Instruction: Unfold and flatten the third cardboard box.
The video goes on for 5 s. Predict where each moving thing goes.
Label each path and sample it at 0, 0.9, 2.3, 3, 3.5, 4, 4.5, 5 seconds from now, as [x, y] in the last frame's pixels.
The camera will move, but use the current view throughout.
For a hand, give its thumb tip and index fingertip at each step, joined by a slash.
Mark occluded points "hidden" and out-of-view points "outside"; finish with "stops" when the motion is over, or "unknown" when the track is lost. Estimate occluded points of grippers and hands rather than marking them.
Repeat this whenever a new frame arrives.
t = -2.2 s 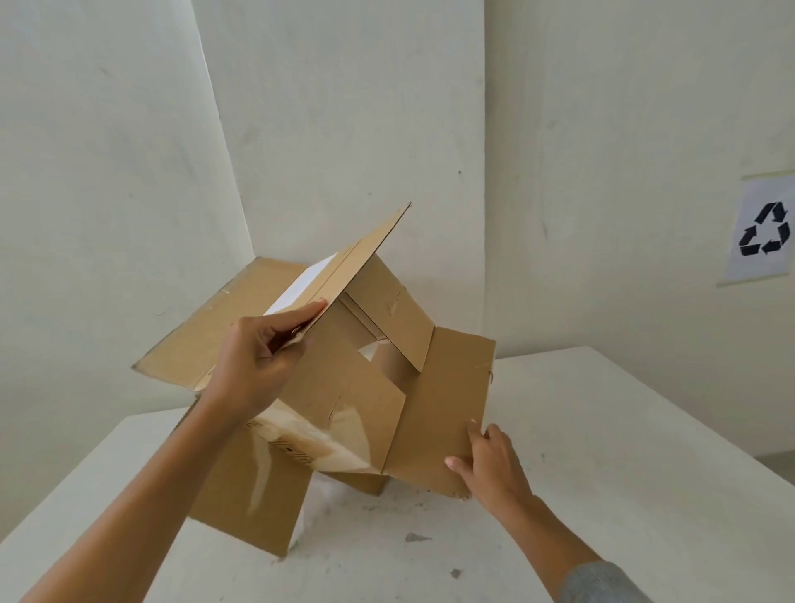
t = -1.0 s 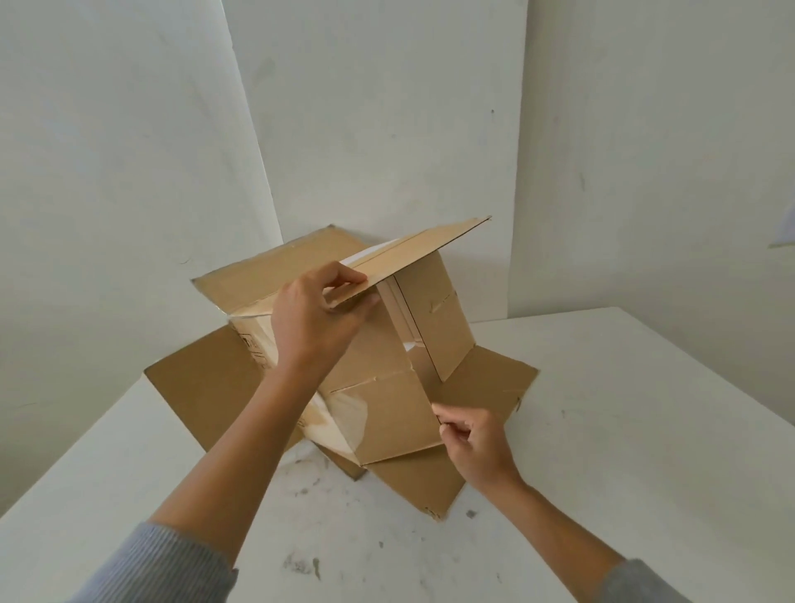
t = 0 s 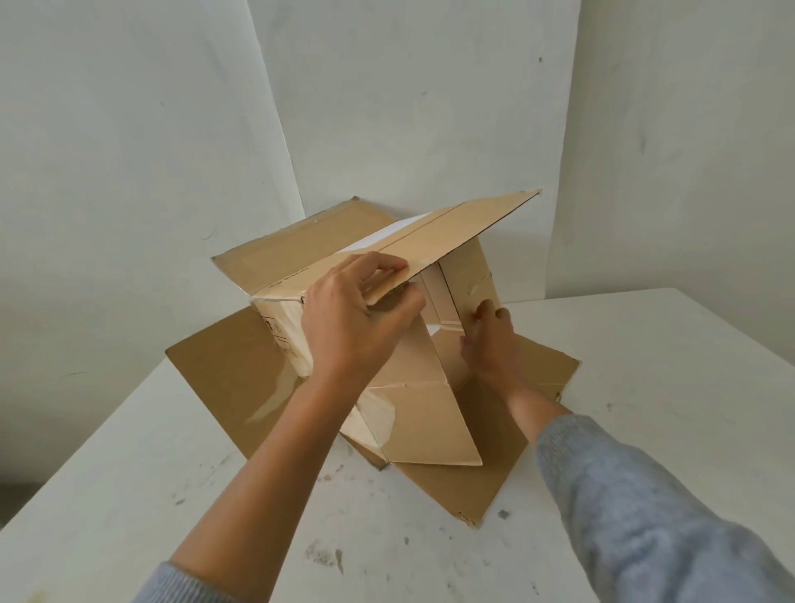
brown cardboard box with white label: [375, 348] [362, 347] [482, 276] [415, 357] [418, 411] [434, 423] [428, 443] [431, 442]
left hand: [415, 281]/[412, 263] [343, 344]/[337, 271] [303, 250]/[283, 255] [273, 415]/[256, 424] [295, 475]/[259, 474] [344, 447]/[353, 422] [368, 482]/[363, 484] [387, 445]/[377, 406]
right hand: [461, 336]/[474, 312] [510, 436]/[532, 434] [515, 271]/[517, 232] [450, 372]/[461, 342] [456, 420]/[470, 389] [489, 423]/[512, 390] [492, 428]/[495, 395] [489, 413]/[495, 380]

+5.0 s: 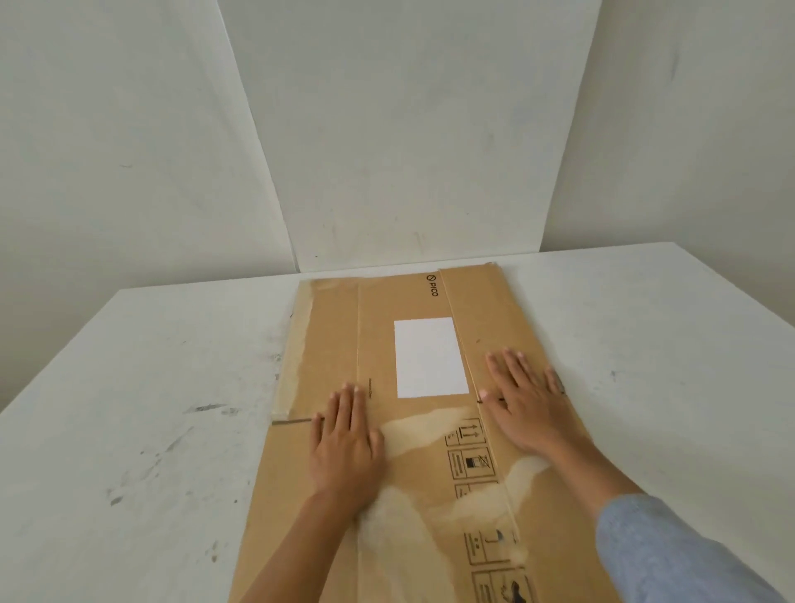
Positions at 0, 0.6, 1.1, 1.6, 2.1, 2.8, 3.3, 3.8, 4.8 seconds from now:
brown cardboard box with white label: [420, 420] [417, 423] [420, 434] [421, 431] [468, 393] outside outside outside outside
left hand: [371, 428]/[356, 380] [350, 391]/[322, 360] [315, 424]/[260, 411] [286, 422]/[267, 440] [322, 361]/[306, 366] outside/[781, 273] outside outside outside
right hand: [485, 386]/[491, 347] [491, 369]/[501, 337] [512, 385]/[535, 353] [512, 382]/[565, 370] [585, 337]/[635, 333] outside outside outside outside

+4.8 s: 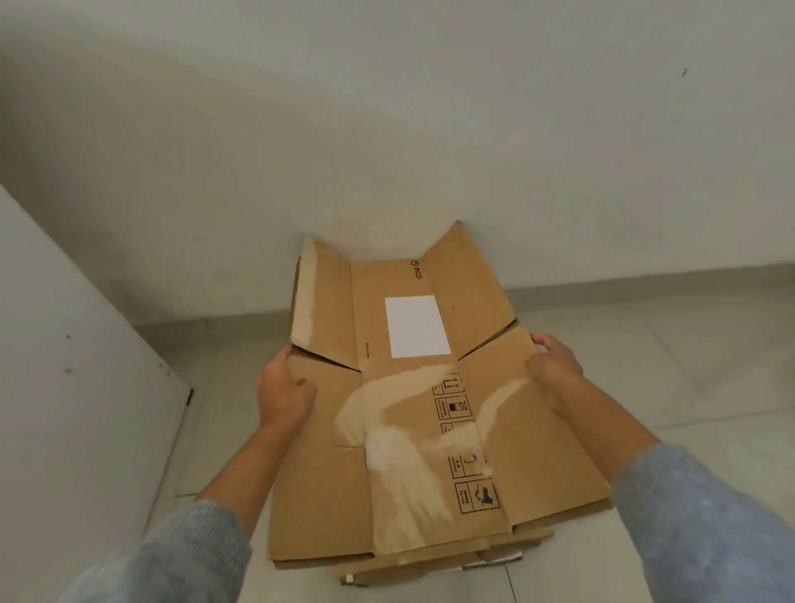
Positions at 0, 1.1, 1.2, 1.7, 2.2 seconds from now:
brown cardboard box with white label: [420, 398] [420, 449] [420, 449] [416, 443] [419, 436]
left hand: [301, 387]/[303, 353] [343, 452]/[322, 444] [343, 455]/[321, 438] [353, 450]/[347, 418] [365, 435]/[348, 413]
right hand: [535, 365]/[522, 339] [501, 469]/[521, 447] [497, 469]/[517, 439] [474, 448]/[479, 401] [464, 430]/[474, 402]

